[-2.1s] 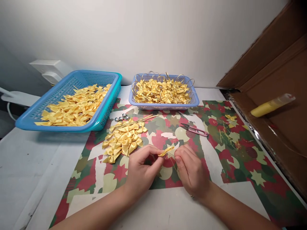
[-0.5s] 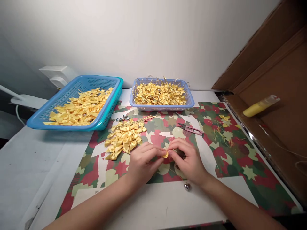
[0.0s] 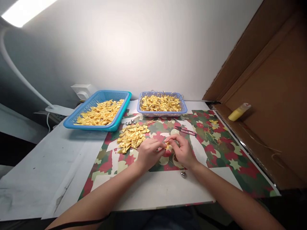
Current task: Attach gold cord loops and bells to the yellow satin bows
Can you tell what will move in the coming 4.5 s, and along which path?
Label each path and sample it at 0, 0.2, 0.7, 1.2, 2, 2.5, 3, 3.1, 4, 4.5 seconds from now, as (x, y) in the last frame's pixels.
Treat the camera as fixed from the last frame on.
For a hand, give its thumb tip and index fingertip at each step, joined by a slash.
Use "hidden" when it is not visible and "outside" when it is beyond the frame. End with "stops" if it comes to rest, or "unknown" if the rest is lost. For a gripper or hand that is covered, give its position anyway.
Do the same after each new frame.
yellow satin bow: (168, 146) (166, 140) (161, 140) (159, 140) (159, 143) (159, 143) (158, 151) (159, 152) (166, 159) (172, 151)
small silver bell: (183, 174) (183, 174) (183, 174) (176, 161) (166, 142) hidden hidden hidden hidden hidden
needle with yellow thread: hidden hidden hidden (201, 89) hidden hidden (201, 87) (198, 81) hidden hidden
left hand: (165, 145)/(165, 149) (162, 143)/(164, 146) (160, 139)/(160, 141) (156, 138)/(156, 140) (163, 145)/(163, 145) (163, 142)/(163, 145) (159, 155)/(159, 154) (155, 158)/(158, 160) (160, 166)/(165, 163) (166, 147)/(165, 146)
right hand: (170, 139)/(167, 143) (169, 135)/(167, 138) (163, 135)/(160, 135) (193, 94)/(187, 100) (169, 140)/(177, 140) (164, 147)/(172, 152) (199, 92)/(202, 94) (195, 86)/(195, 86) (162, 89)/(161, 91) (159, 90)/(159, 91)

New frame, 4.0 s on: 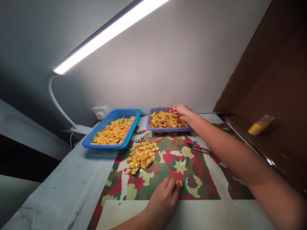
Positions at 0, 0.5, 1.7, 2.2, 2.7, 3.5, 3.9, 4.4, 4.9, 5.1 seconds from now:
yellow satin bow: (179, 183) (184, 174) (181, 173) stops
gold cord loop: hidden hidden (163, 148) (179, 154) (180, 161) (181, 173) stops
left hand: (173, 191)/(178, 188) (178, 168)/(177, 167) (157, 150)/(154, 158) (173, 159)/(173, 168) (175, 163)/(179, 162) (178, 167)/(180, 168) (179, 169)/(180, 171) (177, 168)/(179, 165) stops
right hand: (170, 106)/(169, 107) (167, 106)/(168, 107) (169, 147)/(165, 148) (187, 157)/(184, 160) (186, 162)/(184, 165) (184, 167)/(183, 166) (184, 167)/(183, 171) (184, 165)/(178, 166) (184, 166)/(180, 168) (184, 166)/(180, 169)

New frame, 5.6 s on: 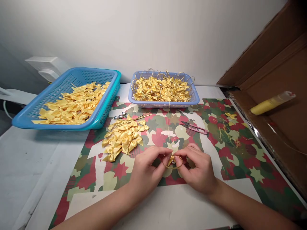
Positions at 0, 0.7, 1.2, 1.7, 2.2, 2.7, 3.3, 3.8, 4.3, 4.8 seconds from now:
yellow satin bow: (172, 159) (172, 159) (173, 160) (171, 156) (171, 155) (169, 156) (171, 155) (166, 148) (168, 151) (157, 143)
gold cord loop: (173, 165) (176, 168) (173, 162) (175, 164) (175, 165) (168, 157) (166, 156) (162, 149) hidden hidden
needle with yellow thread: hidden hidden hidden hidden hidden hidden (174, 144) (222, 125) hidden hidden
left hand: (168, 156)/(172, 155) (171, 161)/(173, 157) (168, 161)/(166, 160) (173, 159)/(169, 158) (177, 163)/(169, 160) (173, 158)/(167, 161) (171, 159)/(165, 161) (168, 150)/(159, 155) (161, 156)/(164, 161) (157, 141)/(150, 143)
right hand: (177, 157)/(175, 160) (180, 157)/(180, 167) (178, 155)/(181, 163) (176, 155)/(175, 164) (176, 155)/(177, 165) (174, 159)/(173, 160) (179, 153)/(178, 162) unknown

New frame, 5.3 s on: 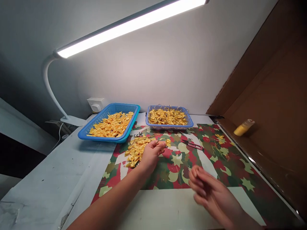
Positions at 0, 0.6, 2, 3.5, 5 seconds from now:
yellow satin bow: (167, 143) (172, 149) (184, 178) (170, 154) (171, 157)
small silver bell: hidden (173, 153) (182, 184) (170, 158) (170, 161)
gold cord loop: hidden (167, 152) (170, 177) (164, 153) (164, 158)
left hand: (168, 143)/(163, 147) (173, 152)/(169, 153) (187, 180)/(178, 179) (170, 153)/(165, 158) (170, 157)/(166, 162)
right hand: (195, 170)/(196, 179) (177, 149)/(175, 151) (176, 138)/(177, 141) (180, 158)/(176, 160) (181, 159)/(177, 163)

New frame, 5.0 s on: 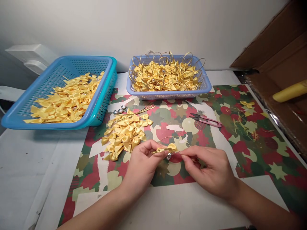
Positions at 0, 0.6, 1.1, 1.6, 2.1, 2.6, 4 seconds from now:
gold cord loop: (159, 151) (158, 149) (155, 148) (153, 151) (156, 151) (154, 149) (165, 156)
left hand: (169, 148)/(162, 155) (170, 149)/(161, 156) (170, 151)/(165, 157) (170, 152)/(162, 158) (170, 151)/(162, 157) (169, 149)/(162, 156) (173, 153)/(165, 158)
right hand: (187, 154)/(181, 160) (187, 154)/(182, 162) (184, 155)/(180, 162) (181, 155)/(178, 162) (184, 152)/(179, 158) (178, 151)/(176, 157) (176, 151)/(172, 157)

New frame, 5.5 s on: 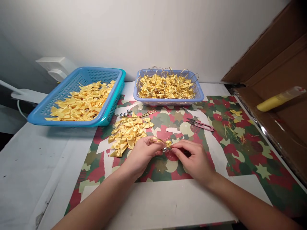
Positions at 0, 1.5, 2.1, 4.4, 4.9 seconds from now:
gold cord loop: (157, 141) (157, 145) (163, 150) (165, 143) hidden
left hand: (168, 145)/(164, 148) (168, 149)/(161, 152) (171, 149)/(164, 153) (171, 144)/(164, 147) (167, 141)/(162, 141)
right hand: (174, 148)/(170, 152) (181, 152)/(176, 153) (176, 150)/(174, 153) unknown

